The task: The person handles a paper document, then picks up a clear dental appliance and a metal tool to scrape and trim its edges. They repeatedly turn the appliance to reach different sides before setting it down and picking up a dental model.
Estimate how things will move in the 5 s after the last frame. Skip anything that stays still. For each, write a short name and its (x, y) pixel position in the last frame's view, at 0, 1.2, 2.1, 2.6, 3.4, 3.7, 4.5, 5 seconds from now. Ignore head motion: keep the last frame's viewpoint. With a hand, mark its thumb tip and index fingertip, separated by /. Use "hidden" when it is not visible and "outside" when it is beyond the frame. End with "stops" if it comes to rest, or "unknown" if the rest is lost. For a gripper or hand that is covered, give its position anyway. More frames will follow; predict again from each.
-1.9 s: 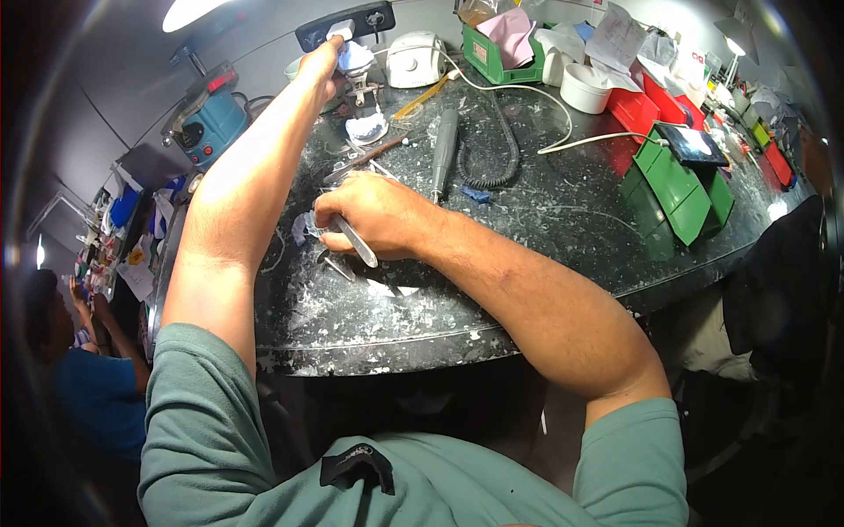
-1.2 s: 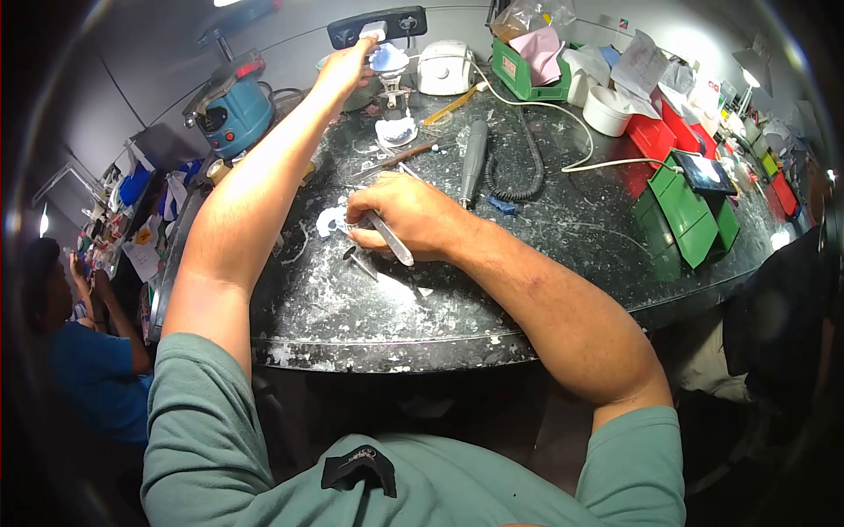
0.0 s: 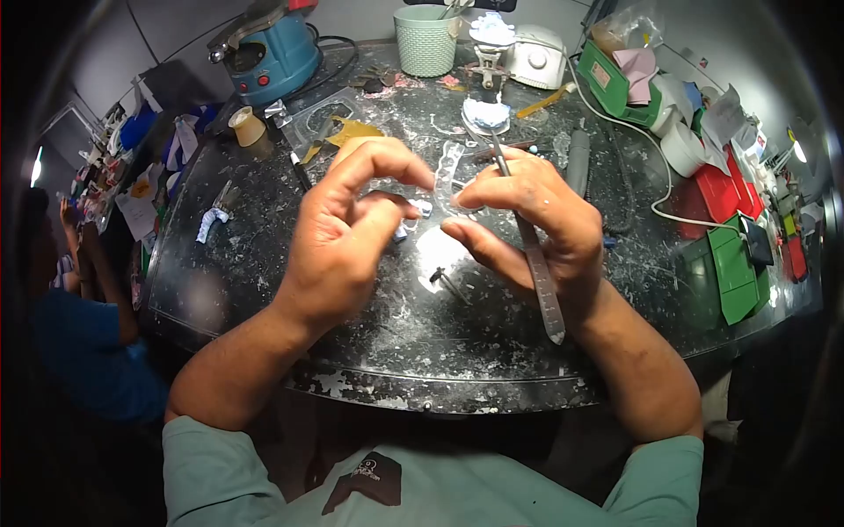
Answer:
clear dental aligner: (446, 178) (426, 188) (439, 172) (398, 148) (367, 122) (382, 119) (464, 187) (464, 181)
metal scalpel: (529, 240) (532, 243) (527, 240) (616, 155) (579, 64) (562, 33) (542, 198) (551, 205)
left hand: (398, 192)/(416, 186) (398, 162)/(415, 139) (417, 177)/(432, 135) (381, 135)/(397, 119) (395, 138)/(367, 91) (376, 130)/(385, 104) (440, 203)/(446, 154) (425, 217)/(442, 142)
right hand: (455, 224)/(469, 199) (458, 227)/(465, 192) (455, 227)/(458, 194) (554, 109)/(563, 116) (518, 11)/(510, 11) (580, 30)/(558, 15) (491, 200)/(494, 177) (495, 203)/(504, 177)

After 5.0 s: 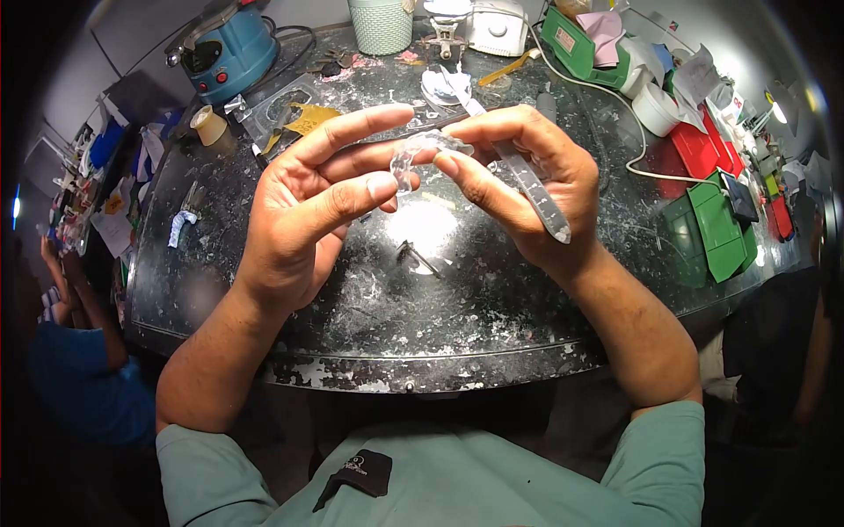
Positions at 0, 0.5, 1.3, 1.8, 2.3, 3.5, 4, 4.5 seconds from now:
clear dental aligner: (417, 146) (419, 154) (413, 148) (409, 168) (406, 166) (416, 165) (356, 108) (355, 110)
metal scalpel: (513, 162) (490, 168) (484, 198) (479, 217) (511, 216) (504, 148) (519, 150) (510, 194)
left hand: (377, 186)/(393, 110) (359, 166)/(386, 118) (387, 197)/(395, 119) (387, 201)/(386, 135) (378, 182)/(379, 138) (380, 174)/(415, 162) (344, 142)/(363, 105) (341, 144)/(363, 110)
right hand: (453, 166)/(459, 138) (426, 191)/(454, 163) (418, 201)/(436, 186) (406, 233)/(422, 206) (437, 215)/(426, 189) (454, 163)/(443, 125) (505, 151)/(478, 92) (463, 193)/(462, 153)

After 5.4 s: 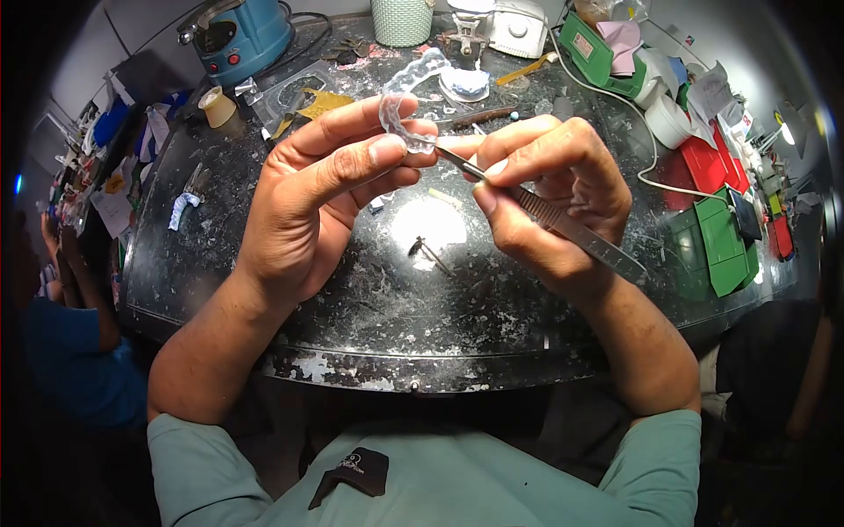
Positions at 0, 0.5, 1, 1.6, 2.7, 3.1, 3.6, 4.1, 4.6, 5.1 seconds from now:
clear dental aligner: (394, 105) (379, 117) (385, 160) (389, 171) stops
metal scalpel: (541, 209) (545, 216) (541, 232) (529, 238) (527, 232) stops
left hand: (372, 141)/(402, 99) (380, 152)/(396, 102) (408, 196)/(387, 158) (403, 192)/(379, 168) unknown
right hand: (488, 189)/(505, 168) (492, 189)/(506, 171) (484, 200)/(502, 186) (470, 207)/(482, 196) (470, 203)/(478, 193) (469, 212)/(480, 199) (473, 202)/(483, 190) (473, 193)/(480, 190) (470, 210)/(478, 196) (470, 201)/(480, 196)

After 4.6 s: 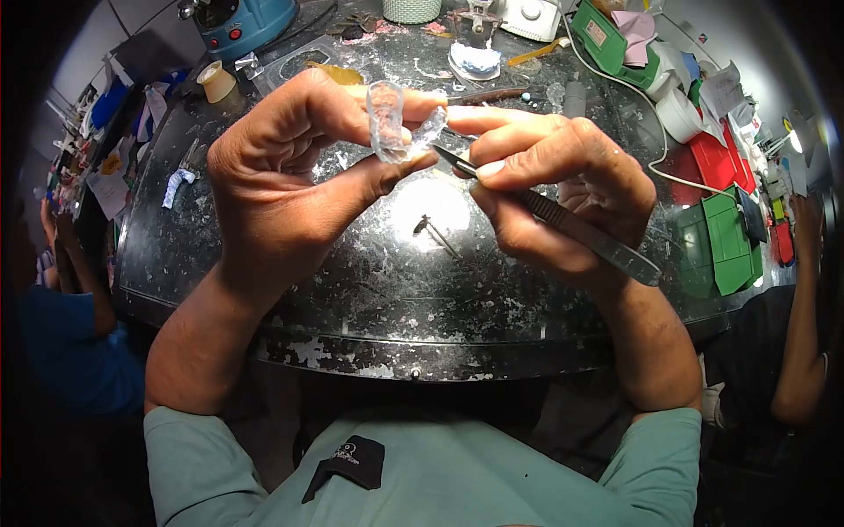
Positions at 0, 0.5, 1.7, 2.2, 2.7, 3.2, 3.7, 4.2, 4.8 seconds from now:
right hand: (484, 186)/(497, 170) (486, 176)/(500, 169) (492, 186)/(513, 162) (503, 170)/(517, 159) (492, 179)/(508, 165) (487, 182)/(507, 165) (500, 172)/(506, 156) (494, 177)/(501, 161) (495, 180)/(504, 165)

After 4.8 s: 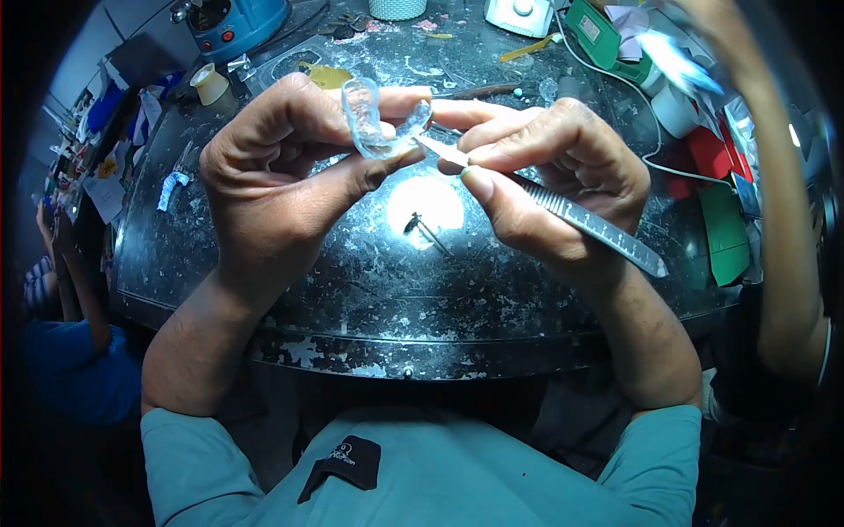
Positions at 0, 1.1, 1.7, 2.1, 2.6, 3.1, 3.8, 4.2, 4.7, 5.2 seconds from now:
clear dental aligner: (377, 133) (387, 118) (397, 129) (419, 110) (429, 138) (436, 155) (417, 106) (421, 110) stops
metal scalpel: (543, 199) (487, 243) (555, 179) (572, 163) (583, 155) (585, 158) (528, 205) (526, 215) stops
left hand: (386, 162)/(371, 139) (403, 147)/(361, 139) (406, 169)/(398, 124) (305, 100)/(369, 104) (411, 162)/(417, 75) (417, 190)/(414, 138) (383, 142)/(384, 106) (384, 148)/(385, 114) (379, 155)/(379, 122) (384, 155)/(389, 127)
right hand: (482, 175)/(488, 159) (433, 206)/(439, 192) (468, 140)/(458, 107) (472, 139)/(477, 105) (493, 126)/(487, 97) (497, 128)/(487, 93) (459, 179)/(485, 144) (462, 180)/(485, 161) (455, 190)/(482, 170) (459, 190)/(483, 172)

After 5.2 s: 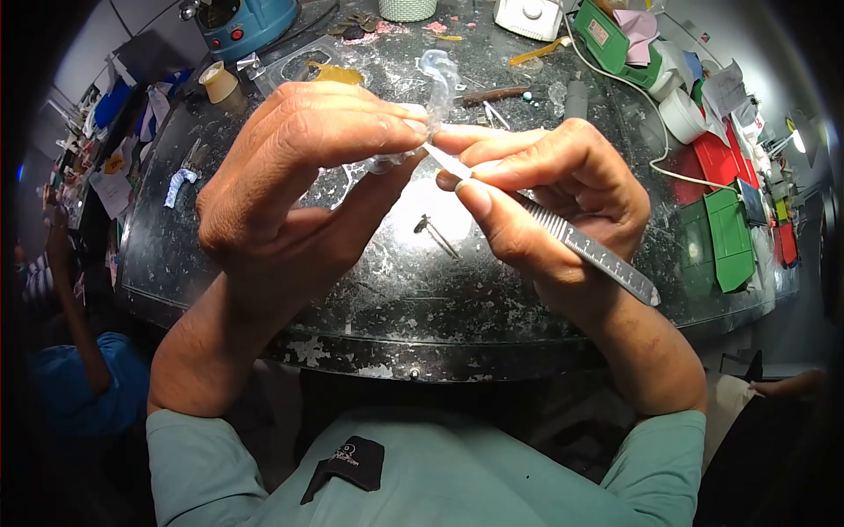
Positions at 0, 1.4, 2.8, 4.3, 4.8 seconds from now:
metal scalpel: (543, 219) (544, 218) (545, 221) (535, 248) (541, 231)

